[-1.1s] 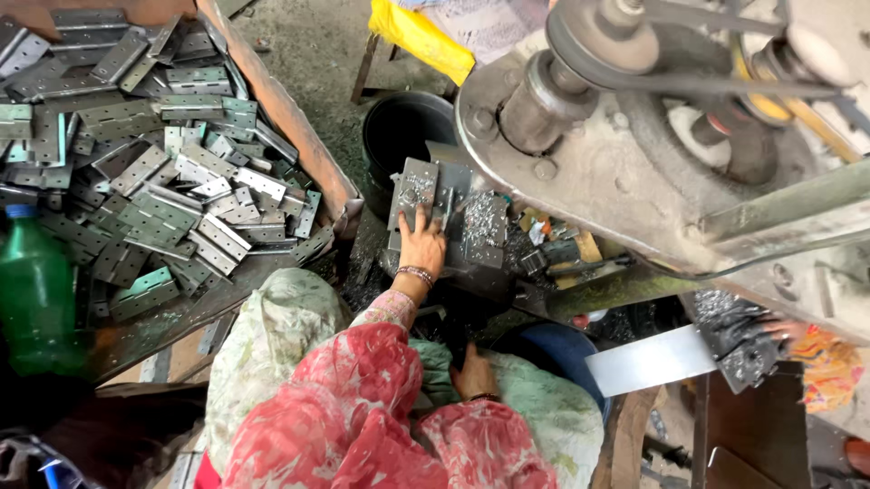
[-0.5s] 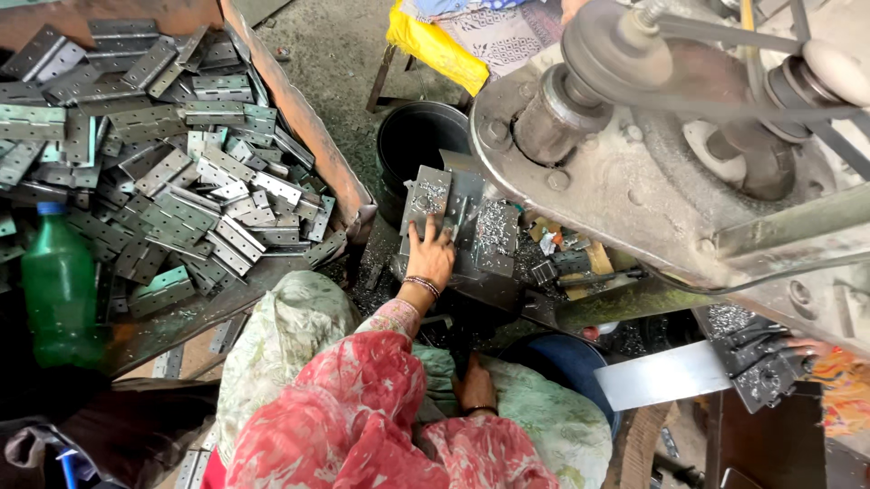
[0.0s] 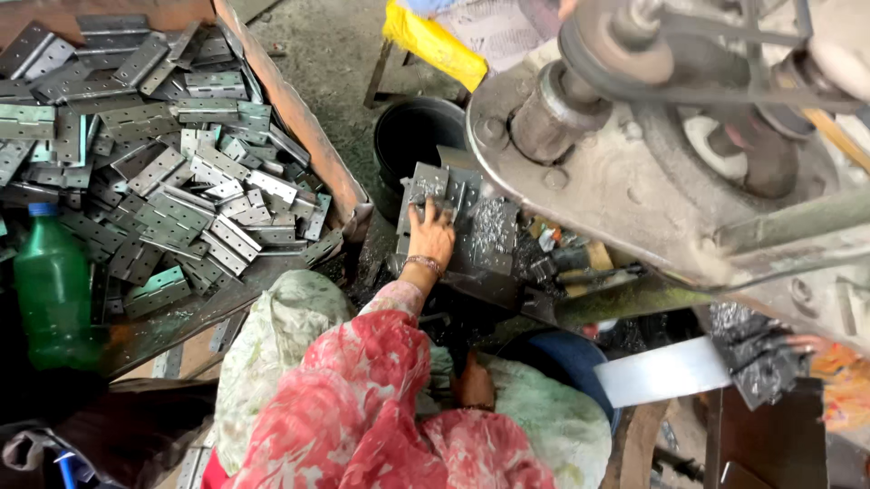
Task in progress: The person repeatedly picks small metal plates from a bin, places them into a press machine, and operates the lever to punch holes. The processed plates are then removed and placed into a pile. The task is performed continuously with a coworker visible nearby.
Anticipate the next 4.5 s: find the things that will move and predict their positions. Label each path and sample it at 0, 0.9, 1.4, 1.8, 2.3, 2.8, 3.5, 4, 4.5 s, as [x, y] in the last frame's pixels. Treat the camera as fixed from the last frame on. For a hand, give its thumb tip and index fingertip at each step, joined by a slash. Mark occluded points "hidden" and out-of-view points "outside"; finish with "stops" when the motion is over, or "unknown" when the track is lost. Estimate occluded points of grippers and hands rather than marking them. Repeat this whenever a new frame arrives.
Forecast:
steel hinge plate: [158, 291] [158, 291] [158, 291] [154, 284] [204, 260] [454, 243] [453, 241] [453, 234] [455, 219]
machine lever with black grip: [459, 353] [476, 347] [479, 328] [484, 329] [475, 332] [469, 348] [468, 345] [459, 357] [465, 353]
left hand: [449, 234]/[447, 228] [418, 239]/[418, 221] [225, 276]/[200, 256] [188, 283]/[184, 256] [227, 264]/[239, 239] [442, 279]/[460, 267] [442, 265]/[462, 247] [441, 261]/[459, 243] [446, 245]/[445, 234]
right hand: [452, 373]/[472, 351] [467, 365]/[485, 340] [481, 359]/[498, 330] [485, 359]/[502, 332] [474, 360]/[490, 337] [461, 365]/[481, 338] [463, 364]/[482, 336] [448, 371]/[469, 342] [457, 368]/[478, 341]

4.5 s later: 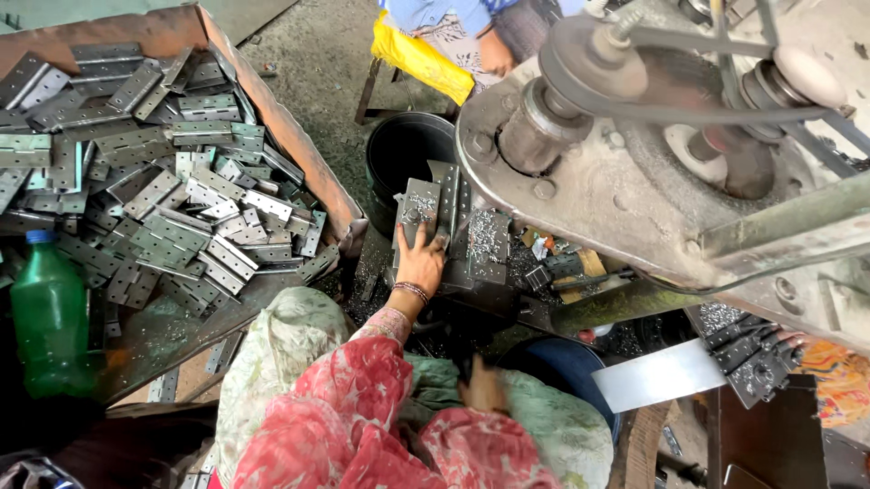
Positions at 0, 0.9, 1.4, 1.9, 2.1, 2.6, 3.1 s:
steel hinge plate: [450, 231] [452, 213] [453, 207] [450, 209] [448, 237] [446, 268] [478, 266]
left hand: [441, 256]/[440, 246] [442, 245]/[438, 240] [444, 231]/[443, 223] [442, 243]/[441, 228] [436, 275]/[441, 254] [430, 298]/[434, 280] [442, 270]/[450, 257]
right hand: [458, 380]/[477, 351] [449, 382]/[470, 353] [452, 380]/[471, 353] [459, 376]/[477, 354] [458, 375]/[477, 353] [459, 372]/[477, 352] [487, 289]/[493, 282]

